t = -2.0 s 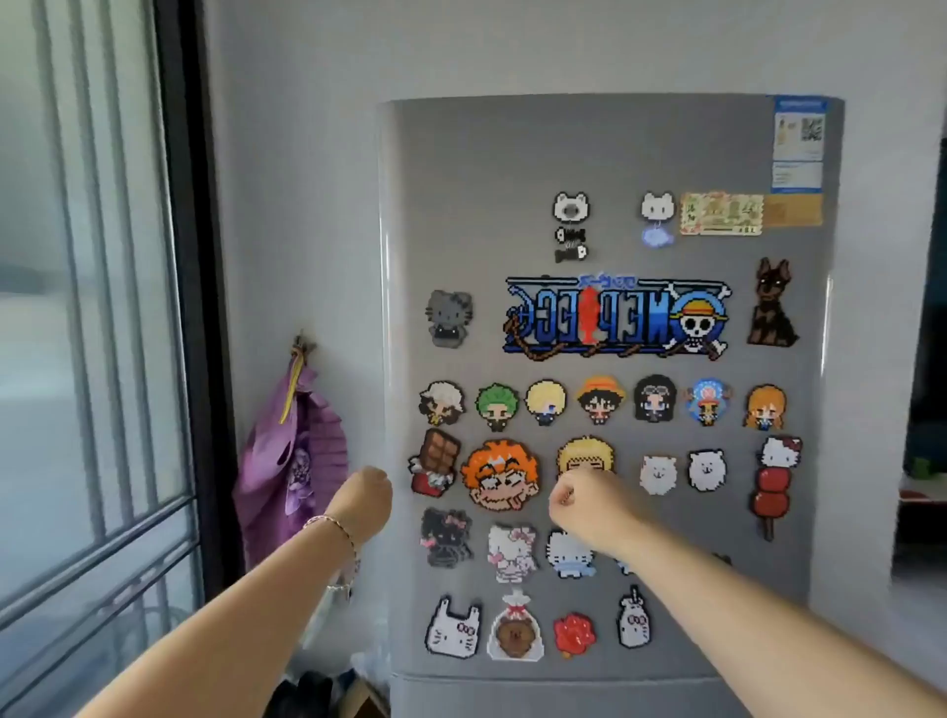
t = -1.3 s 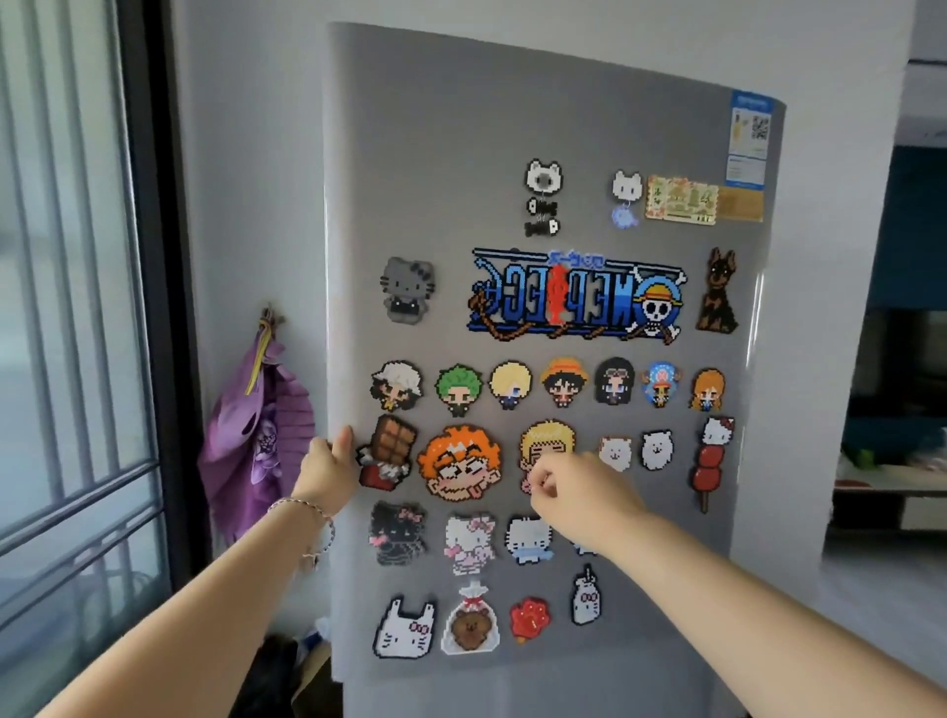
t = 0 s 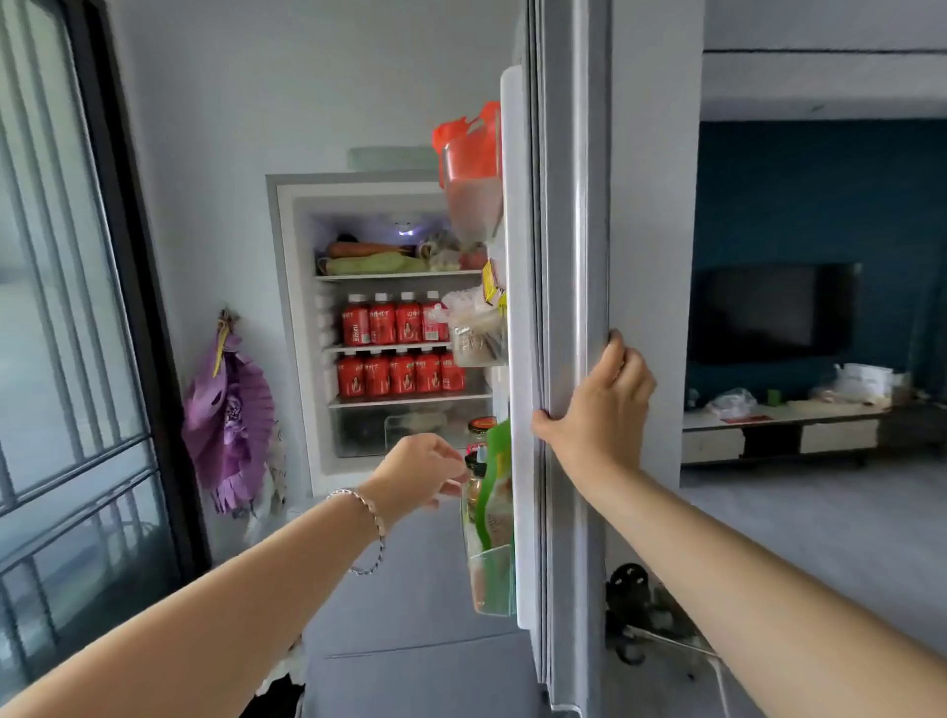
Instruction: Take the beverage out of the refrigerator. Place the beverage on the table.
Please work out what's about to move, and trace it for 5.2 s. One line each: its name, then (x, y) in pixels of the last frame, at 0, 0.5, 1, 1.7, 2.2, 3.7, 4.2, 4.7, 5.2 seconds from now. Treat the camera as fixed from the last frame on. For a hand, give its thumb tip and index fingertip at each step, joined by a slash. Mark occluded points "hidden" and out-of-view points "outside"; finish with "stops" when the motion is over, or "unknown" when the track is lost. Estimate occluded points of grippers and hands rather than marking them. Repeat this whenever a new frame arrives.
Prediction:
gray refrigerator door with magnets: (545, 363) (649, 334) (617, 332) (617, 332) hidden hidden hidden hidden hidden
red bottle with white cap: (382, 321) (382, 321) (382, 321) (382, 321) (382, 321) (391, 326) (385, 322) (336, 370) (101, 659)
red bottle with white cap: (408, 320) (408, 320) (408, 320) (408, 320) (408, 320) (420, 323) (412, 329) (376, 376) (202, 586)
red bottle with white cap: (434, 318) (434, 318) (434, 318) (434, 318) (434, 318) (444, 324) (443, 326) (410, 364) (239, 537)
left hand: (461, 464)/(462, 465) (602, 429)/(611, 431) (532, 406)/(539, 413) (374, 364)/(378, 358) (389, 315)/(389, 306) (399, 300)/(395, 297) (394, 297)/(385, 299) (346, 332)/(335, 334) (104, 558)/(77, 575)
right hand: (533, 406)/(615, 332) (742, 388)/(825, 329) (595, 402)/(590, 402) (429, 363)/(430, 361) (403, 318)/(421, 303) (419, 297)/(432, 306) (411, 294)/(426, 300) (358, 336)/(379, 336) (139, 531)/(166, 520)

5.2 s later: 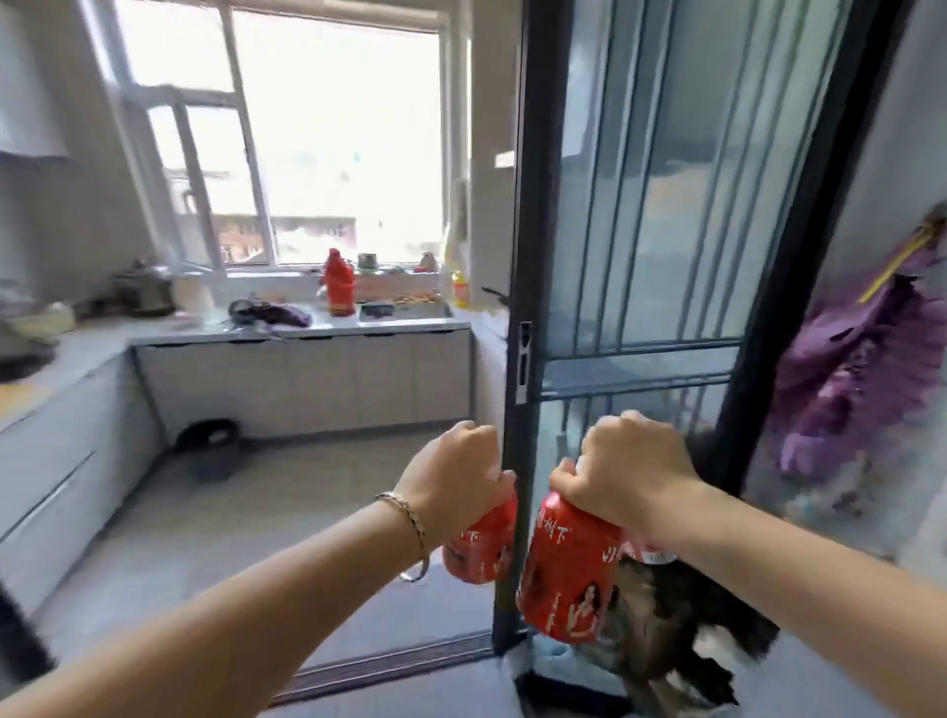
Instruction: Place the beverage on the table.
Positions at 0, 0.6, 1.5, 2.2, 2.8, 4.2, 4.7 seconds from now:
red bottle with white cap: (570, 563) outside hidden hidden hidden hidden hidden
red bottle with white cap: (645, 546) outside hidden hidden hidden hidden hidden
right hand: (553, 452)/(586, 459) outside unknown

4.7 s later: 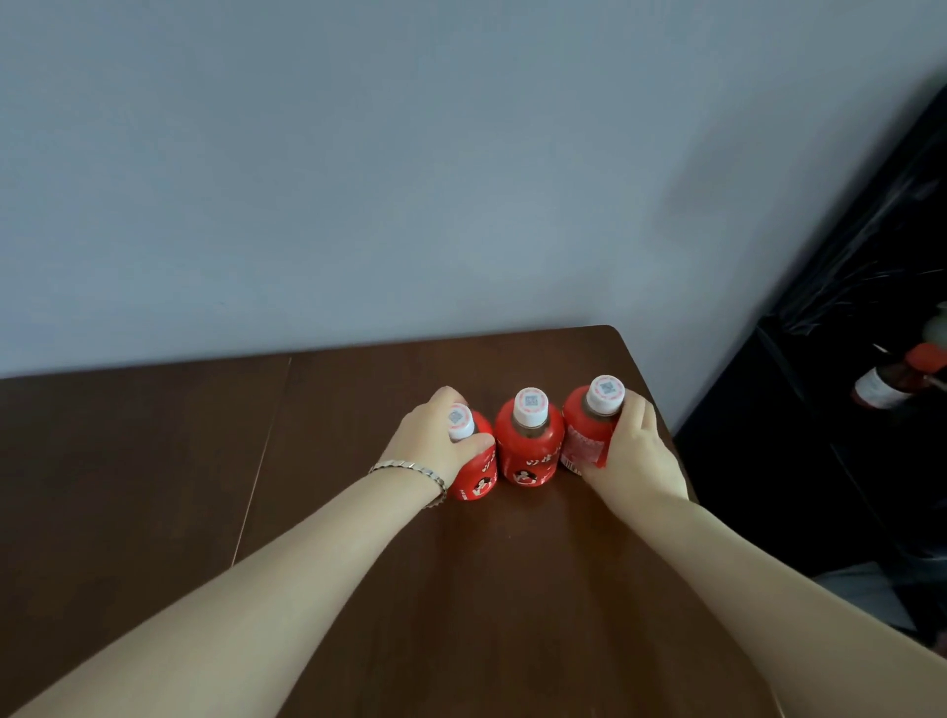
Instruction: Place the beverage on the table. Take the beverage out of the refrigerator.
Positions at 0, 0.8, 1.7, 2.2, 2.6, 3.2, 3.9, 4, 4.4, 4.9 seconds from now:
red bottle with white cap: (471, 456) (470, 434) stops
left hand: (491, 434)/(466, 412) outside unknown
right hand: (566, 453)/(610, 394) outside unknown

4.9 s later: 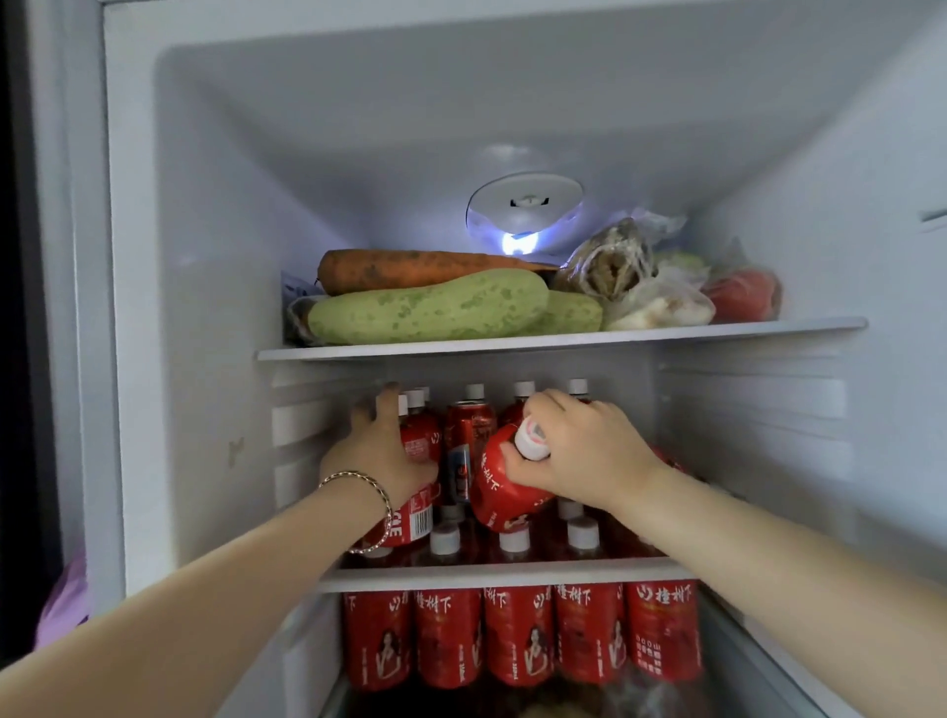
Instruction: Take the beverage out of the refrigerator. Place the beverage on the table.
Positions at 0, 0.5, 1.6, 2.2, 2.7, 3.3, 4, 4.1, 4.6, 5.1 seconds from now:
red bottle with white cap: (511, 477) (490, 479) hidden hidden hidden hidden hidden hidden hidden hidden
left hand: (435, 460)/(400, 381) (415, 407)/(400, 397) unknown
right hand: (504, 441)/(541, 429) (476, 420)/(517, 409) unknown

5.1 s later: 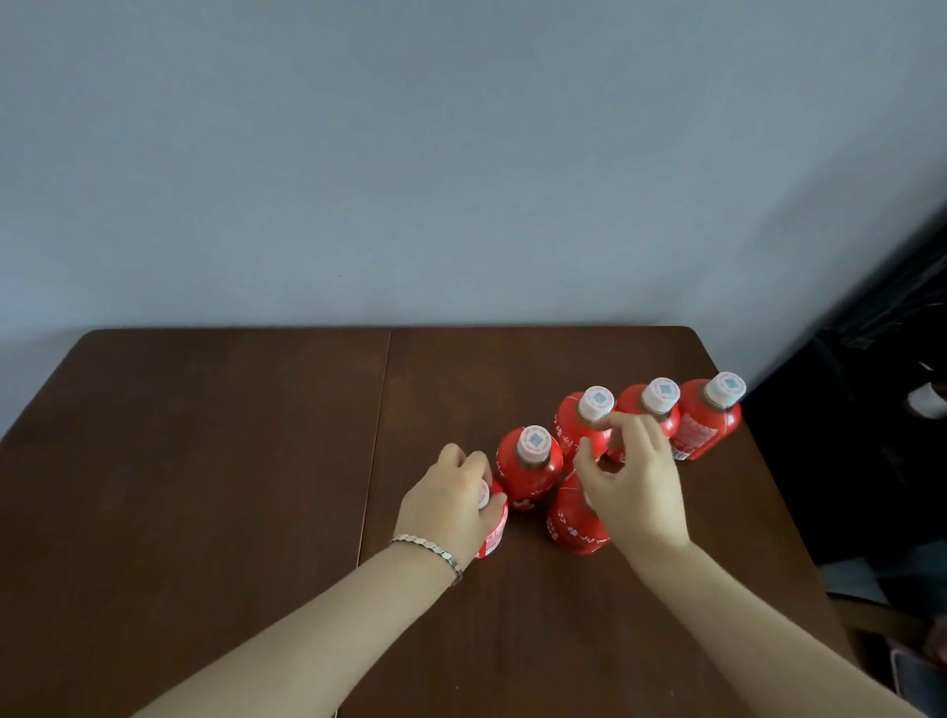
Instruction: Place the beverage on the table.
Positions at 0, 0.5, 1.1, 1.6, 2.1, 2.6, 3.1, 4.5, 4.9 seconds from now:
red bottle with white cap: (490, 521) (492, 516) (478, 465) (477, 431) (469, 412) (468, 413) (474, 413) (451, 394) (451, 394)
red bottle with white cap: (528, 466) (528, 466) (513, 429) (522, 412) (522, 412) (522, 412) (519, 416) (513, 432) (513, 432)
red bottle with white cap: (579, 514) (578, 508) (578, 508) (578, 508) (575, 506) (465, 468) (464, 487) stops
left hand: (505, 482)/(485, 475) (517, 507)/(489, 461) (504, 455)/(476, 425) (498, 440)/(476, 375) (481, 416)/(471, 380) (485, 405)/(471, 377) (453, 373)/(462, 381) (508, 420)/(509, 444) outside
right hand: (582, 443)/(593, 423) (574, 443)/(575, 382) (520, 438)/(501, 399) (536, 462)/(575, 424) (547, 516)/(569, 460) (430, 484)/(503, 430) (506, 406)/(512, 372) (633, 487)/(642, 460) outside

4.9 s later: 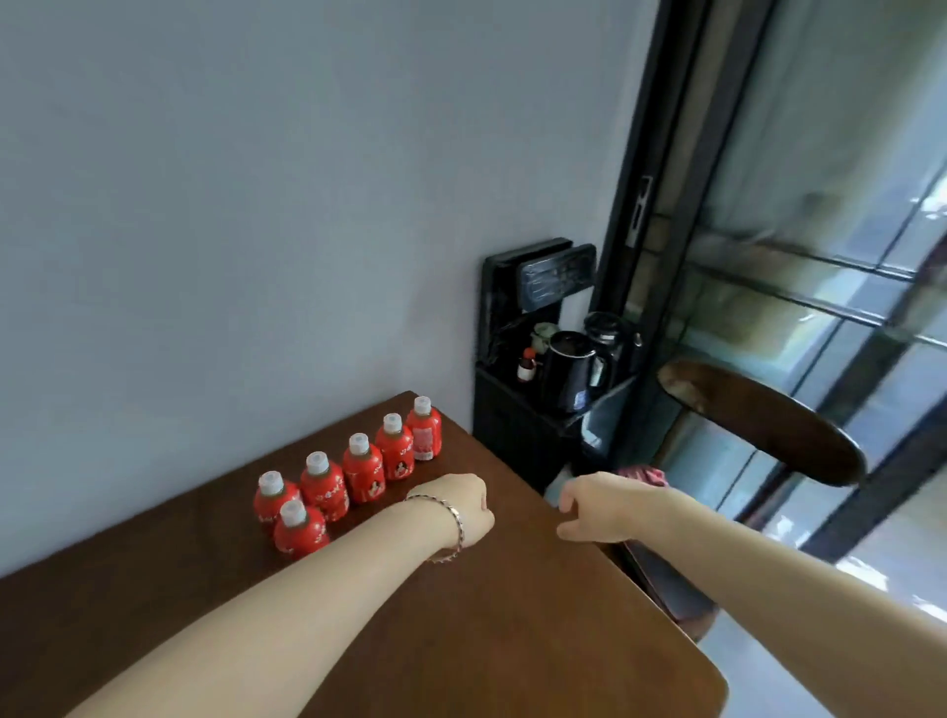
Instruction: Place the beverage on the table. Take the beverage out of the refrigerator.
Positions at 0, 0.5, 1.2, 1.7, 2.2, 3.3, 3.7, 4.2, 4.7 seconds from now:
left hand: (487, 504)/(484, 513) outside unknown
right hand: (551, 520)/(562, 505) outside unknown

